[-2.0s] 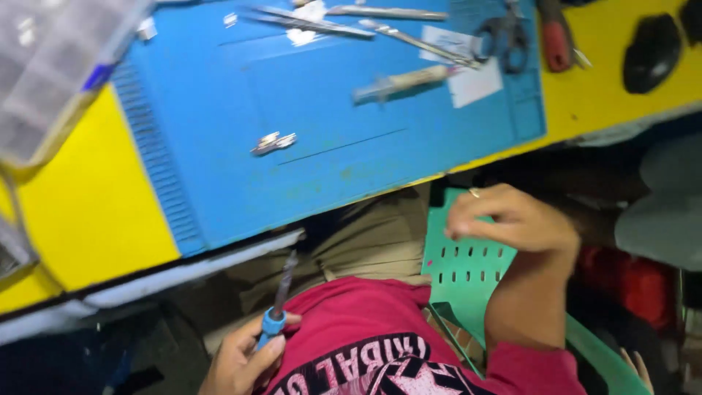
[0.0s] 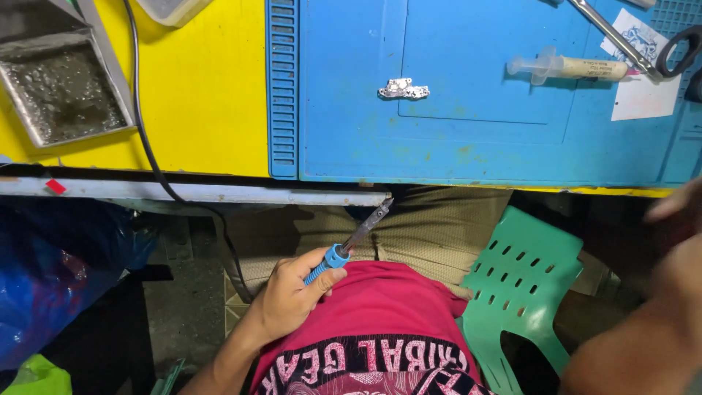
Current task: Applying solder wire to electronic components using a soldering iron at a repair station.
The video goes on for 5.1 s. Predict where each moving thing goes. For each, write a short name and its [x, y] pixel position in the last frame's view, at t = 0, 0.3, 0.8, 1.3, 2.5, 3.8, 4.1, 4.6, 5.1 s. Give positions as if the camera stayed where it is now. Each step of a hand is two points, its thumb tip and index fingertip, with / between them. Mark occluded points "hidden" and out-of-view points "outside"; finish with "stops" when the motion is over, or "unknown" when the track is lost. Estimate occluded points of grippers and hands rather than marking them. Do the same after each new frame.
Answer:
flat metal file with red handle: hidden [414, 205] [396, 182] [381, 169] [414, 189] [403, 193] [395, 183] [401, 198] [394, 185]
right hand: [685, 221]/[685, 208] [434, 234]/[435, 219] [429, 216]/[425, 208] [422, 212]/[421, 203] [431, 219]/[431, 211] [429, 217]/[429, 209] [428, 210]/[425, 203] [428, 215]/[425, 211] [427, 209]/[424, 204]

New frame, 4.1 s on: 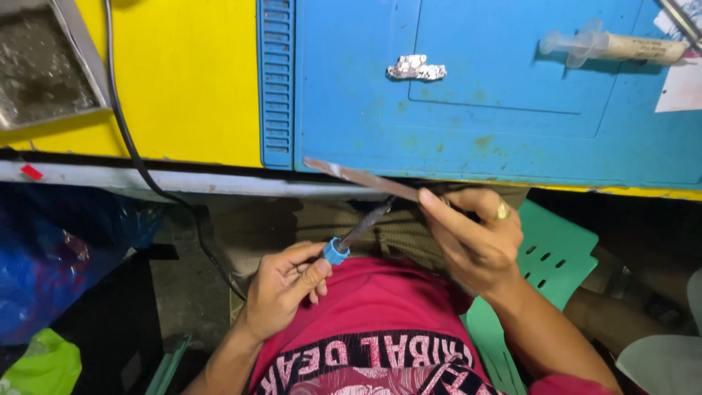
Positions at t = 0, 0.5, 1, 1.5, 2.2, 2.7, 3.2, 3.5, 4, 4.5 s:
blue-handled soldering iron: [336, 251] [336, 251] [337, 249] [337, 253] [350, 259] [338, 256] [339, 253] [339, 258] stops
flat metal file with red handle: [395, 189] [409, 206] [393, 187] [416, 213] [433, 210] [417, 213] [392, 186] [395, 198] [411, 212] [405, 208]
left hand: [326, 271]/[338, 252] [332, 272]/[340, 261] [335, 276]/[337, 252] [329, 273]/[335, 254] [340, 284]/[339, 257] [331, 279]/[329, 257] [337, 278]/[329, 255] stops
right hand: [433, 210]/[430, 202] [434, 214]/[430, 211] [433, 208]/[429, 204] [439, 221]/[438, 215] [449, 224]/[451, 219] [437, 222]/[437, 214] [425, 207]/[426, 198] [425, 210]/[425, 201] [436, 220]/[437, 213] [430, 215]/[430, 206]

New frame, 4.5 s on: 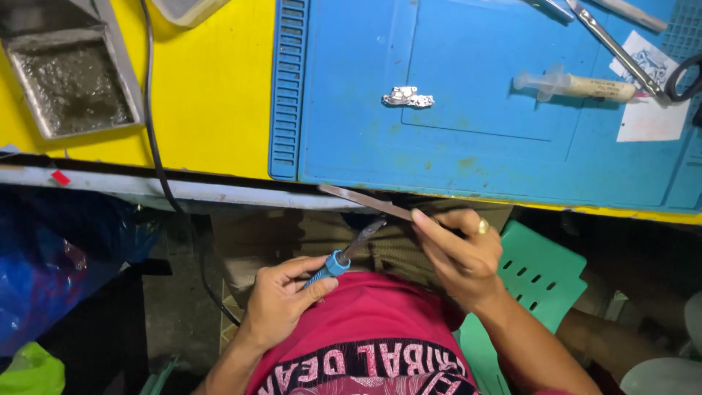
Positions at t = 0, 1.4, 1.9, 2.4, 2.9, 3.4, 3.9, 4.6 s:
blue-handled soldering iron: [338, 263] [338, 264] [332, 257] [333, 243] [333, 225] [172, 141] [99, 122] [141, 132]
flat metal file with red handle: [399, 213] [389, 206] [467, 213] outside hidden hidden hidden hidden
left hand: [333, 283]/[333, 255] [340, 281]/[330, 262] [334, 276]/[322, 256] [342, 268]/[351, 242] [343, 297]/[343, 281] outside outside outside
right hand: [422, 220]/[421, 211] [422, 215]/[419, 206] [508, 240]/[511, 222] outside [363, 249]/[338, 202] [164, 147]/[180, 115] [72, 109]/[120, 100] [131, 124]/[156, 121]

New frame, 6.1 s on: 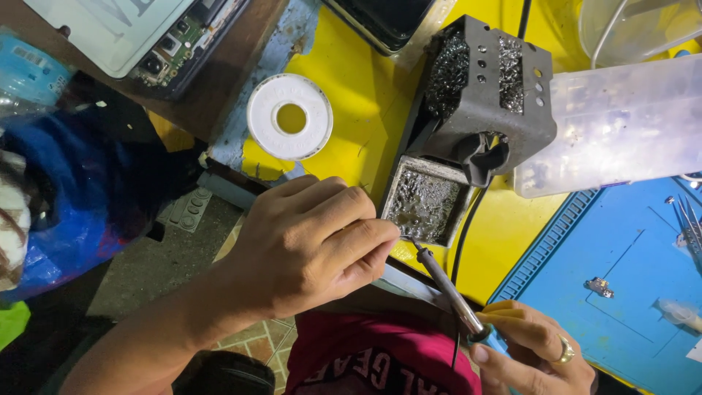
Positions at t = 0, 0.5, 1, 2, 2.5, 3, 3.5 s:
blue-handled soldering iron: [486, 338] [520, 325] [549, 311] [552, 309] [508, 304] [514, 302] [563, 298]
left hand: [389, 224]/[380, 234] [390, 221]/[382, 228] [400, 225]/[391, 232] [420, 221]/[408, 240] [365, 218]/[358, 211] [354, 218]/[350, 210] [374, 231]/[366, 222]
right hand: [471, 350]/[472, 347] [533, 336]/[507, 326] [575, 323]/[549, 297] [577, 317]/[553, 294] [505, 320]/[497, 306] [504, 315]/[496, 307] [594, 305]/[559, 271]

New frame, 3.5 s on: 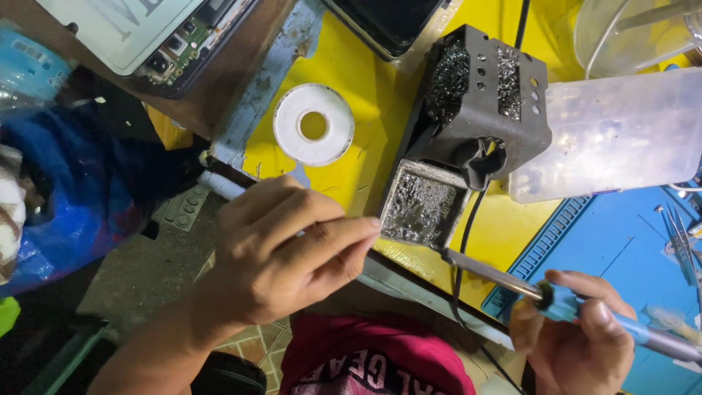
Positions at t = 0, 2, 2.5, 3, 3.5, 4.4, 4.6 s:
blue-handled soldering iron: [557, 301] outside outside outside outside outside outside
white spool of solder wire: [313, 125] [463, 267] [575, 219] stops
small circuit board: [593, 292] [593, 292] [593, 292] [580, 305] [568, 326] [563, 332] [555, 355]
left hand: [377, 230]/[370, 221] [548, 318]/[587, 326] [653, 299]/[651, 295] [610, 303]/[615, 316] [603, 332]/[604, 338] [585, 336]/[579, 356] [581, 327]/[572, 351]
right hand: [588, 308]/[554, 274] outside outside outside outside outside outside

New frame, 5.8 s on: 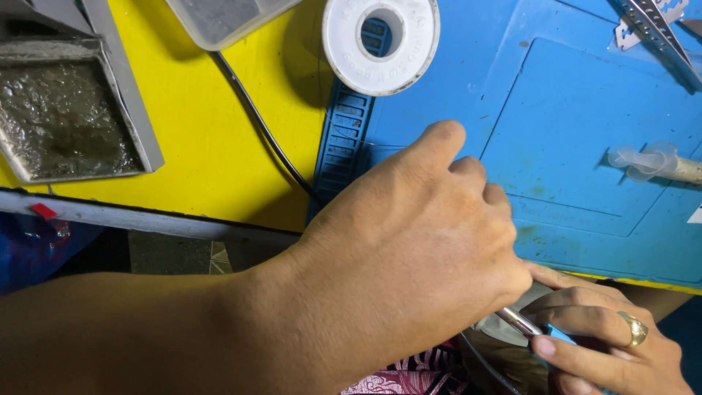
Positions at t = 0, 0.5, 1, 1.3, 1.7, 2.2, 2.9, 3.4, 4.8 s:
left hand: [467, 247]/[449, 290] [478, 256]/[467, 296] [500, 273]/[485, 295] [499, 271]/[484, 298] [492, 275]/[477, 302] [495, 280]/[483, 306] stops
right hand: [553, 360]/[533, 340] [547, 368]/[546, 341] [548, 364]/[541, 337] [553, 365]/[537, 335] [553, 370]/[536, 339] [549, 376]/[537, 344] [549, 375]/[536, 344] [547, 375]/[537, 349] [545, 371]/[535, 347]

